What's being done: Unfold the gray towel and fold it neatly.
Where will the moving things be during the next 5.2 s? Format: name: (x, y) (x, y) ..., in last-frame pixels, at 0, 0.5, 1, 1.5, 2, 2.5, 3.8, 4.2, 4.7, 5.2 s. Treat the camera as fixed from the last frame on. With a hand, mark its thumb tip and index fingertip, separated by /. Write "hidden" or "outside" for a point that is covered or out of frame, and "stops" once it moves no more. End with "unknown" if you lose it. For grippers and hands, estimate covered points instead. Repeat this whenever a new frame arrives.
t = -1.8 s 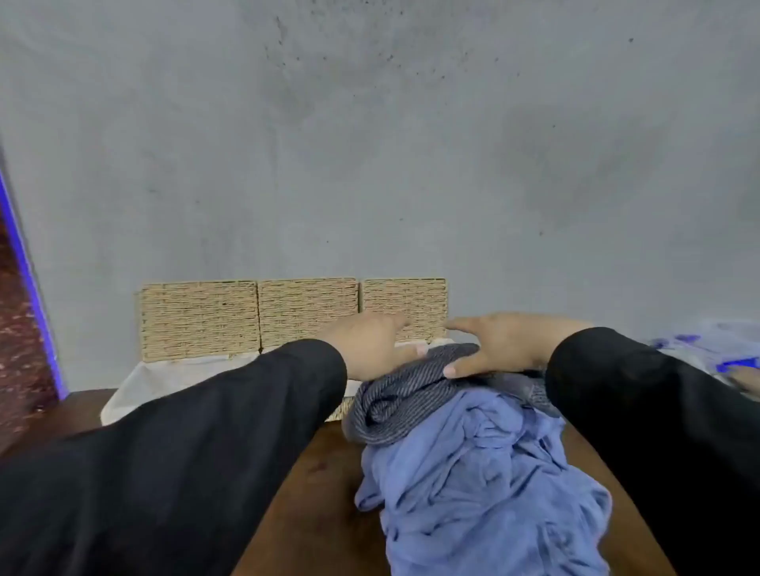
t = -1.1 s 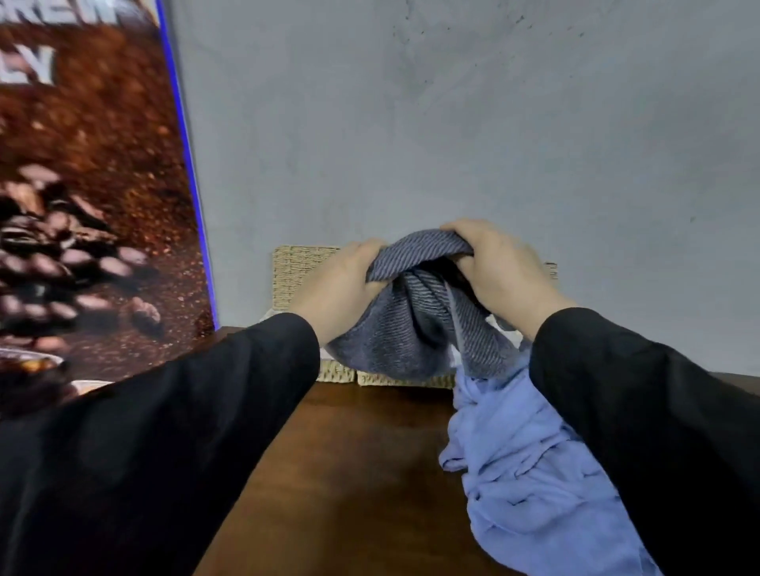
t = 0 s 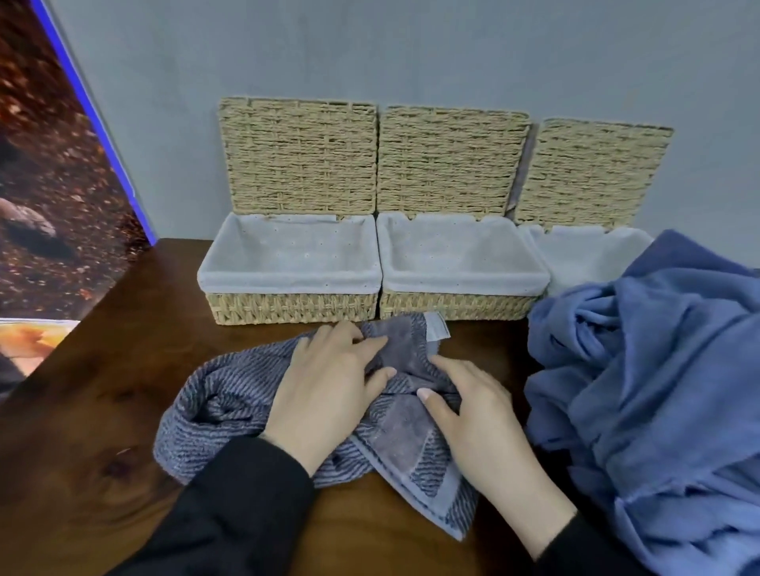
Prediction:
gray striped towel: (374, 416) (381, 454) (393, 430) (398, 408) (343, 375) (348, 405) (338, 430) (333, 425) (363, 382) (355, 354)
left hand: (389, 365)/(382, 327) (404, 397)/(414, 384) (330, 311)/(332, 286) (296, 313)/(286, 278) (264, 190)/(250, 137) (309, 419)/(305, 393) (275, 375)/(295, 400) (319, 411)/(319, 451) (355, 439)/(367, 429) (313, 320)/(331, 320)
right hand: (421, 389)/(424, 354) (448, 400)/(452, 384) (563, 270)/(559, 260) (561, 260)/(542, 253) (470, 201)/(491, 140) (367, 411)/(380, 402) (347, 405)/(360, 424) (339, 416)/(345, 394) (434, 300)/(410, 304) (471, 279)/(474, 275)

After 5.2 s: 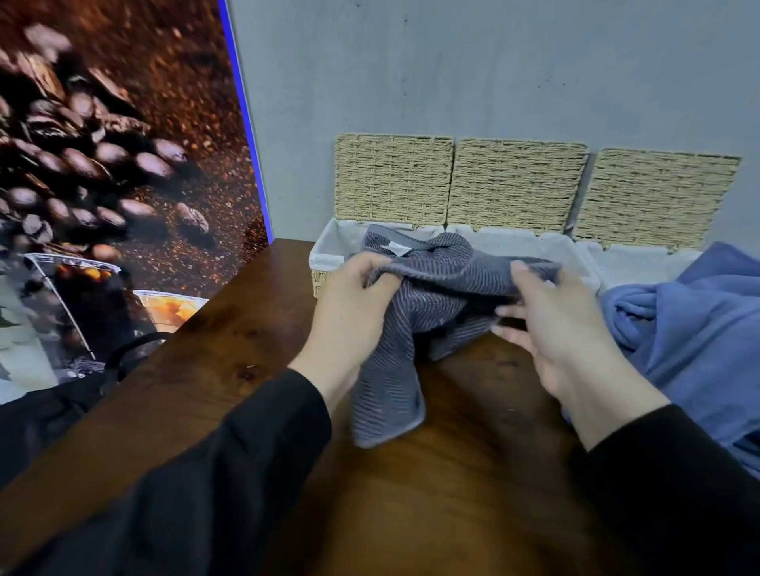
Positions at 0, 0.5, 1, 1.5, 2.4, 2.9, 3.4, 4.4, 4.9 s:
gray striped towel: (422, 306) (424, 329) (440, 313) (452, 229) (418, 388) (428, 380) (416, 366) (415, 399) (410, 409)
left hand: (396, 274)/(409, 274) (388, 346)/(380, 347) (313, 261)/(321, 262) (269, 141)/(302, 120) (359, 325)/(342, 351) (370, 293)/(372, 280) (399, 257)/(388, 189) (315, 436)/(333, 429) (322, 483)/(308, 471)
right hand: (516, 258)/(522, 262) (461, 356)/(480, 357) (542, 286)/(538, 291) (644, 187)/(621, 178) (453, 373)/(456, 384) (431, 246)/(432, 236) (412, 230)/(404, 231) (500, 464)/(474, 433) (533, 487)/(503, 476)

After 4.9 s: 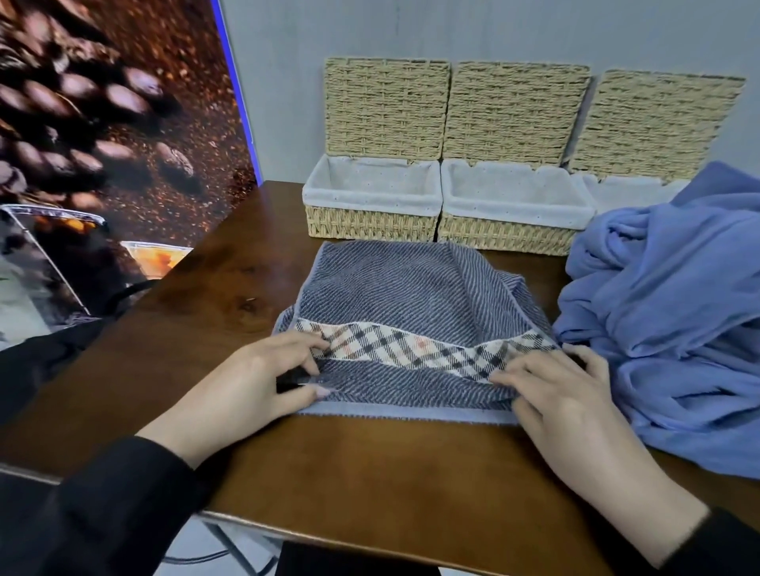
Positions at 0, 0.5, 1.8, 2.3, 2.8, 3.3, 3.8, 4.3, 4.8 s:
gray striped towel: (410, 327) (401, 320) (377, 314) (377, 331) (368, 316) (372, 320) (377, 320) (376, 334) (372, 344)
left hand: (329, 393)/(315, 385) (357, 373)/(370, 366) (412, 332)/(395, 325) (327, 303)/(324, 330) (375, 414)/(377, 348) (336, 401)/(348, 347) (391, 413)/(376, 334) (362, 414)/(373, 368) (349, 447)/(357, 390)
right hand: (524, 389)/(496, 384) (453, 404)/(452, 405) (422, 280)/(422, 286) (460, 263)/(462, 245) (479, 248)/(472, 241) (512, 276)/(511, 262) (529, 281)/(524, 277) (490, 381)/(502, 346) (490, 420)/(472, 395)

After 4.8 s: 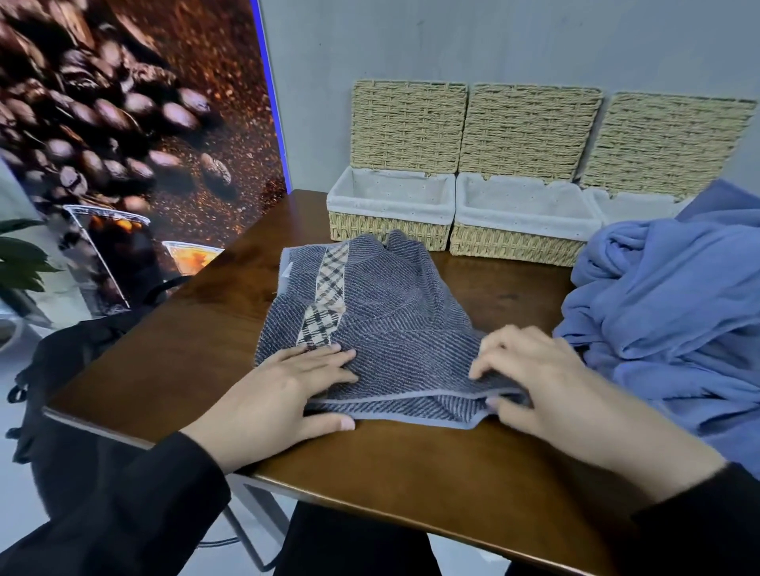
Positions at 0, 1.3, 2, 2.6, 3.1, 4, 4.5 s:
gray striped towel: (380, 333) (430, 205) (431, 141) (413, 350) (415, 372) (371, 359) (368, 359)
left hand: (354, 420)/(365, 375) (285, 115)/(275, 136) outside/(291, 32) (354, 322)/(354, 328) (407, 277)/(401, 279) (384, 291)/(387, 262) (400, 288)/(386, 264)
right hand: (483, 407)/(468, 382) (640, 92)/(620, 114) outside (464, 371)/(458, 367) (476, 289)/(466, 280) (479, 260)/(470, 266) (471, 271)/(464, 279)

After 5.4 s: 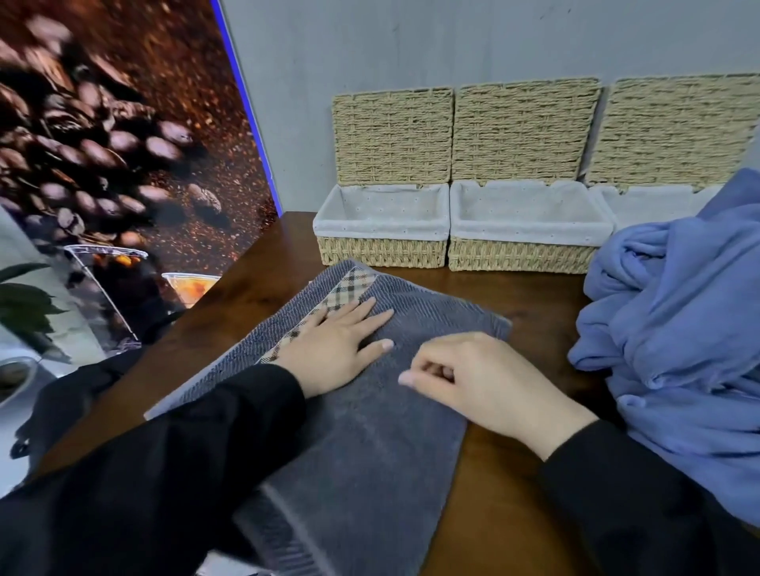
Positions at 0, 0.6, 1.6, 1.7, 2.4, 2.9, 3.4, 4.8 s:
gray striped towel: (356, 404) (369, 375) (367, 386) (364, 391) (378, 384) (421, 183) (401, 219) (397, 401)
left hand: (392, 343)/(390, 308) (403, 480)/(416, 412) (207, 437)/(251, 408) (228, 455)/(255, 416) (294, 370)/(299, 340) (172, 53)/(181, 59) (206, 45)/(221, 43) (252, 352)/(270, 355)
right hand: (402, 372)/(414, 377) (447, 480)/(456, 470) (478, 482)/(451, 465) (461, 520)/(455, 484) (489, 353)/(500, 329) outside outside (555, 366)/(546, 385)

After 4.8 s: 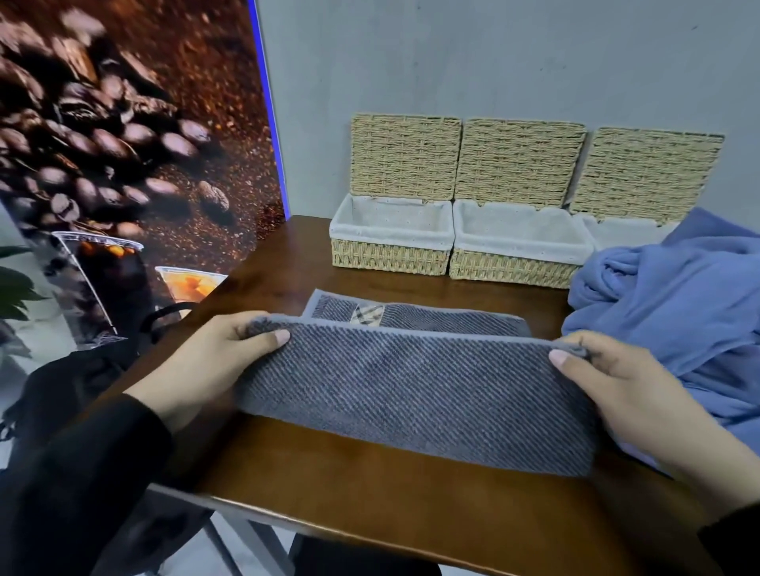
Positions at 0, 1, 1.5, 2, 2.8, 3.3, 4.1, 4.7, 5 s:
gray striped towel: (418, 380) (422, 357) (430, 336) (434, 364) (444, 374) (454, 347) (454, 331) stops
left hand: (287, 333)/(302, 337) (376, 307)/(367, 309) (388, 334)/(402, 319) (408, 352)/(422, 333) (392, 381)/(401, 378) (417, 397)/(417, 381) (448, 379)/(446, 340) (421, 392)/(431, 343) (411, 336)/(410, 335)
right hand: (552, 354)/(545, 369) (450, 359)/(451, 322) (462, 343)/(455, 327) (451, 349)/(444, 319) (494, 480)/(463, 443) (516, 361)/(506, 374) (456, 402)/(456, 354) (487, 378)/(481, 354) (501, 344)/(501, 334)

